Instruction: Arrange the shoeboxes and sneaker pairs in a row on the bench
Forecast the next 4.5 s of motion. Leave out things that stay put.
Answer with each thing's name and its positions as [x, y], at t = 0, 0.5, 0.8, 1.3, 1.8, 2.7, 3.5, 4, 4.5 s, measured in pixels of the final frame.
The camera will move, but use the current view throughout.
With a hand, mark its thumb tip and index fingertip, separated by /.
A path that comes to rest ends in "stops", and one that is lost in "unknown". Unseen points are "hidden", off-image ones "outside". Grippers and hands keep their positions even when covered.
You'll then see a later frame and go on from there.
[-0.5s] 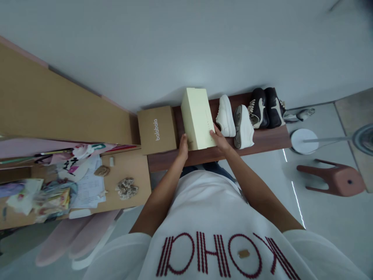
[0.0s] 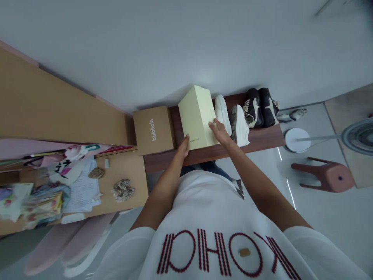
pale yellow shoebox: [199, 117] [194, 119] [191, 120] [191, 124] [190, 123] [186, 124] stops
white sneaker: [223, 114] [223, 114] [223, 114] [223, 114] [223, 114] [222, 116] [222, 114] [217, 113] [213, 113]
white sneaker: [240, 126] [240, 126] [240, 126] [240, 126] [240, 126] [240, 126] [237, 123] [235, 117] [231, 111]
left hand: [189, 132]/[193, 135] [186, 135]/[186, 135] [186, 137]/[183, 135] [184, 139]/[181, 135] [182, 139]/[176, 134] [221, 137]/[216, 128] [226, 132]/[222, 128] [225, 129]/[222, 126] [222, 130]/[223, 130]
right hand: [206, 126]/[209, 118] [206, 126]/[206, 120] [205, 129]/[202, 123] [204, 133]/[201, 128] [202, 133]/[199, 127] [248, 132]/[246, 131] [240, 141]/[239, 139] [239, 135]/[239, 134] [231, 129]/[230, 129]

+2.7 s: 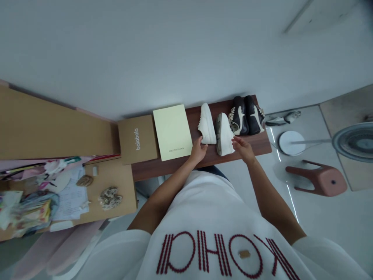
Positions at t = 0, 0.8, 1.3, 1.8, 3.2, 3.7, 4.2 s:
white sneaker: [207, 124] [210, 122] [204, 121] [200, 121] [198, 122] stops
white sneaker: [224, 135] [224, 131] [222, 125] [218, 119] [212, 120] stops
left hand: [206, 145]/[202, 136] [212, 141]/[209, 135] [210, 138]/[208, 134] [208, 139]/[209, 138] [208, 139]/[203, 135] [235, 138]/[232, 131] [240, 135]/[236, 132]
right hand: [232, 141]/[232, 139] [225, 150]/[225, 147] [224, 143]/[225, 142] [216, 137]/[216, 137] [216, 136]/[216, 133] [252, 126]/[258, 121] [248, 131]/[253, 129]

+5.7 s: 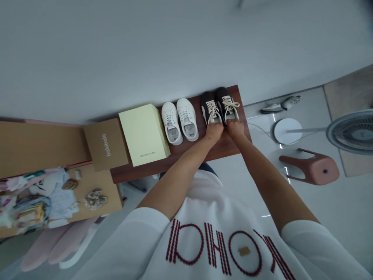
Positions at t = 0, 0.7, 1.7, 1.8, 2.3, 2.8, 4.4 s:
brown balabala shoebox: [107, 144] [107, 144] [108, 147] [108, 147] [93, 154] [99, 148] [98, 151]
pale yellow shoebox: [144, 135] [144, 135] [144, 135] [144, 135] [144, 135] [146, 136] [140, 143]
left hand: [218, 128]/[220, 128] [190, 145]/[193, 143] [95, 157]/[112, 153] [94, 157]/[111, 152] [117, 167]/[104, 153] [130, 162]/[131, 148] [103, 159]/[93, 153]
right hand: [230, 125]/[228, 126] [208, 138]/[209, 135] [116, 155]/[132, 143] [118, 153]/[135, 142] [116, 153]/[120, 153] [150, 149]/[157, 143] [143, 152]/[154, 137]

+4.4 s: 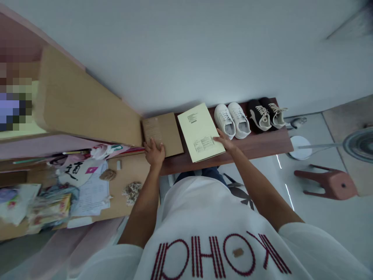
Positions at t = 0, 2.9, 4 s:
brown balabala shoebox: [162, 135] [187, 131] [174, 135]
pale yellow shoebox: [201, 132] [211, 126] [208, 127]
black sneaker with cream laces: [273, 113] [281, 113] [281, 115]
left hand: [161, 145]/[151, 140] [256, 147]/[256, 145] [173, 152]/[156, 150]
right hand: [211, 137]/[213, 128] [285, 128]/[285, 124] [214, 153]/[210, 141]

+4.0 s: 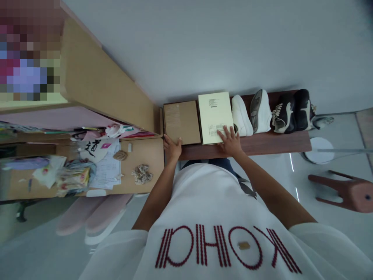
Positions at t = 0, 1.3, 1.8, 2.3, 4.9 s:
brown balabala shoebox: [182, 123] [180, 124] [180, 122] [172, 111] [176, 118]
left hand: [180, 140]/[164, 137] [170, 128]/[169, 128] unknown
right hand: [221, 145]/[218, 132] [189, 133]/[195, 123] [189, 131]/[196, 125] [183, 121]/[196, 113] [186, 127]/[190, 124]

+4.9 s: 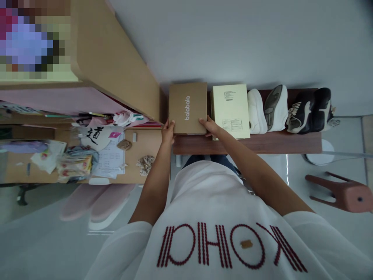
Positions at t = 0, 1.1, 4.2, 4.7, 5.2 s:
pale yellow shoebox: [231, 112] [231, 112] [234, 106] [240, 105] [234, 106]
left hand: [174, 119]/[170, 118] [191, 116]/[180, 107] [221, 123]/[215, 120] [222, 118]/[221, 121] [221, 121]/[215, 118]
right hand: [197, 119]/[201, 116] [212, 119]/[221, 110] [245, 123]/[241, 113] [251, 118]/[253, 109] unknown

